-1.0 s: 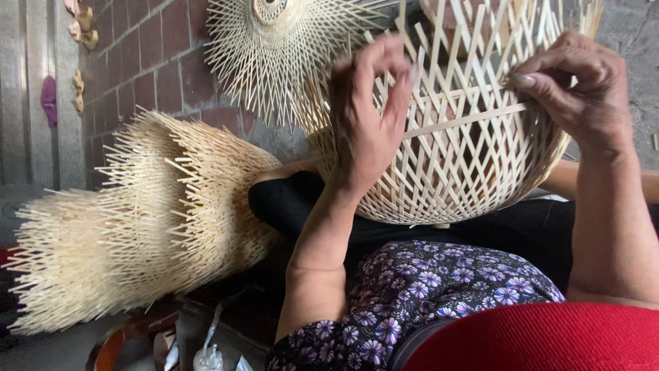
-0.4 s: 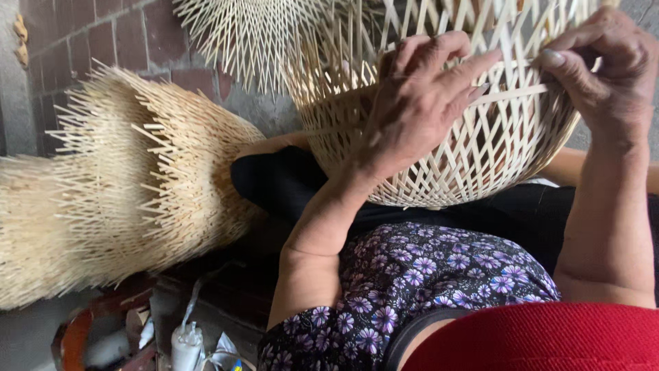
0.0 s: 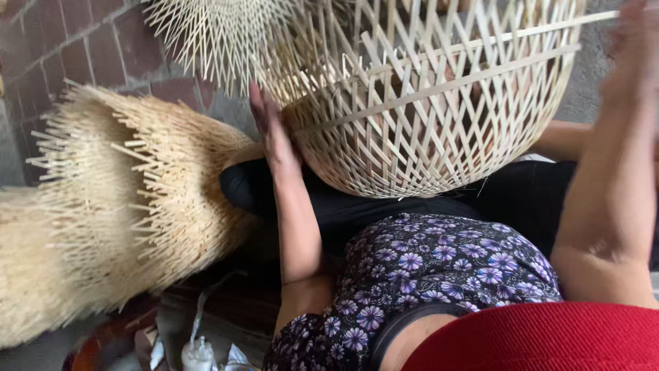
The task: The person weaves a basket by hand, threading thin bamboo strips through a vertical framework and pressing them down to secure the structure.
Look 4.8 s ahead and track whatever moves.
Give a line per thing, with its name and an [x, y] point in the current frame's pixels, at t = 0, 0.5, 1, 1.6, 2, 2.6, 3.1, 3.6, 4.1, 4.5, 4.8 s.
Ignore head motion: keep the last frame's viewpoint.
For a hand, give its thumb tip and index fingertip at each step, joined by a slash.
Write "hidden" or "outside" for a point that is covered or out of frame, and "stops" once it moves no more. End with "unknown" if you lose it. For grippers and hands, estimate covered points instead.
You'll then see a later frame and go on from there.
open-weave bamboo basket: [424, 88] [430, 94] [418, 88] [410, 81] [412, 90] [411, 84] [393, 82] [399, 91] [400, 106] [406, 102] [401, 107]
thin bamboo weaving strip: [505, 38] [505, 38] [505, 38] [468, 32] [464, 37] [461, 29] [460, 31] [479, 47] [488, 32] [488, 27] [488, 24]
left hand: [271, 92]/[256, 73] [283, 116]/[294, 107] [260, 120]/[271, 98] [416, 204]/[392, 138] [414, 173]/[410, 123] [394, 144]/[363, 120] [411, 141]/[374, 98] [437, 76]/[420, 62] [444, 63]/[424, 54] [436, 62]/[423, 52] [435, 62]/[419, 54]
right hand: [601, 22]/[583, 17] [582, 2]/[552, 20] [552, 36]/[559, 27] [532, 23]/[531, 25] [519, 36]/[521, 31] [526, 27]/[524, 24] [516, 25]/[528, 20] [507, 23]/[515, 22] outside [503, 17]/outside [481, 38]/outside

